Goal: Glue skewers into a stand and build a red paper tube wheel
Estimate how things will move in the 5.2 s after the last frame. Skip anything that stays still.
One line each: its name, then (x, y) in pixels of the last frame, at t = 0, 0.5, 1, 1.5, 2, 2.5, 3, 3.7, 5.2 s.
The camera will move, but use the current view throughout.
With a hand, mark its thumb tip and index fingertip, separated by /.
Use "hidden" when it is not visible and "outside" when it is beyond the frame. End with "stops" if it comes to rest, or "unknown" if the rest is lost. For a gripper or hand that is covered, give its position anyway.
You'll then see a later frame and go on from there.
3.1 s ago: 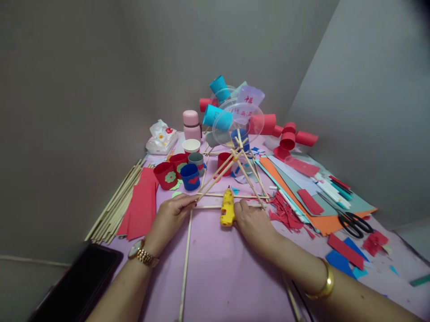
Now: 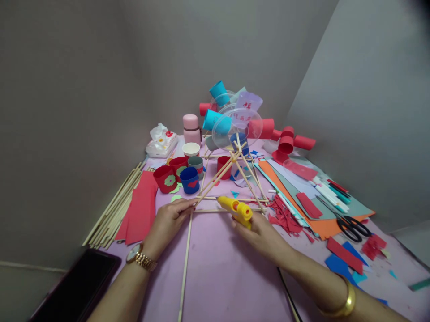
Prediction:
yellow hot glue gun: (238, 210) (229, 219) (229, 218) (229, 218) (218, 217) (216, 214) (217, 215) (217, 214) (360, 265)
left hand: (194, 209)/(200, 201) (190, 212)/(198, 205) (188, 212)/(195, 207) (188, 212)/(195, 208) stops
right hand: (234, 225)/(233, 225) (238, 233)/(231, 227) (239, 234)/(230, 226) (238, 234)/(228, 227) (211, 229)/(211, 240) (209, 226)/(213, 237) (208, 228)/(211, 232) (210, 226)/(214, 240) (365, 290)/(354, 276)

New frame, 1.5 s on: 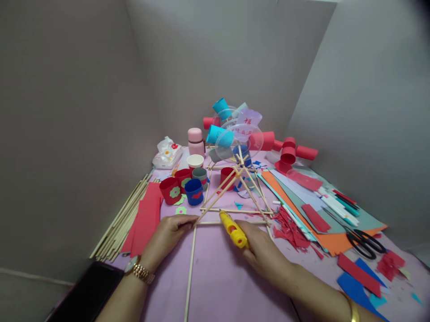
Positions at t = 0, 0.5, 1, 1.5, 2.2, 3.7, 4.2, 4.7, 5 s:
yellow hot glue gun: (234, 231) (223, 229) (221, 226) (222, 228) (222, 226) (375, 285) (375, 311) (376, 300) (376, 300)
right hand: (243, 248)/(233, 240) (216, 242)/(216, 253) (214, 238)/(218, 251) (213, 240)/(216, 245) (215, 238)/(219, 253) (385, 315)/(372, 299) outside/(373, 294) (265, 235)/(255, 224) (249, 247)/(239, 244)

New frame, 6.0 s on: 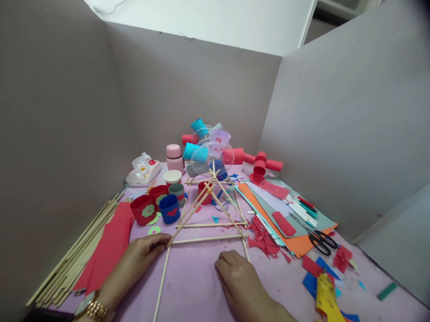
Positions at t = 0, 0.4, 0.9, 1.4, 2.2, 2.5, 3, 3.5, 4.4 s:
left hand: (167, 244)/(175, 242) (167, 245)/(175, 243) (166, 244)/(173, 240) (165, 244)/(172, 239) (166, 244)/(172, 240) (166, 244)/(173, 240) (166, 244)/(175, 238) (166, 247)/(175, 240) (163, 251)/(169, 254)

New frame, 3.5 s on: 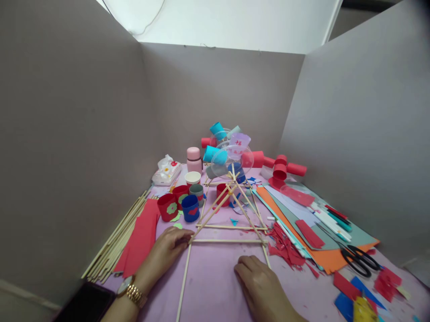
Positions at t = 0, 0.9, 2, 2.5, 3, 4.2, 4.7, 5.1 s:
left hand: (189, 242)/(196, 236) (186, 245)/(191, 248) (187, 244)/(192, 245) stops

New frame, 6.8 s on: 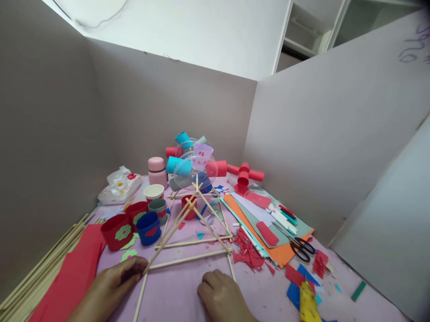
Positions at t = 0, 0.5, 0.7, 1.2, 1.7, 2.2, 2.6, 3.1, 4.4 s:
right hand: (203, 297)/(202, 297) (209, 299)/(203, 300) (213, 299)/(201, 304) (212, 303)/(200, 307) (211, 303)/(199, 307) (212, 301)/(200, 308) (213, 300)/(201, 305) stops

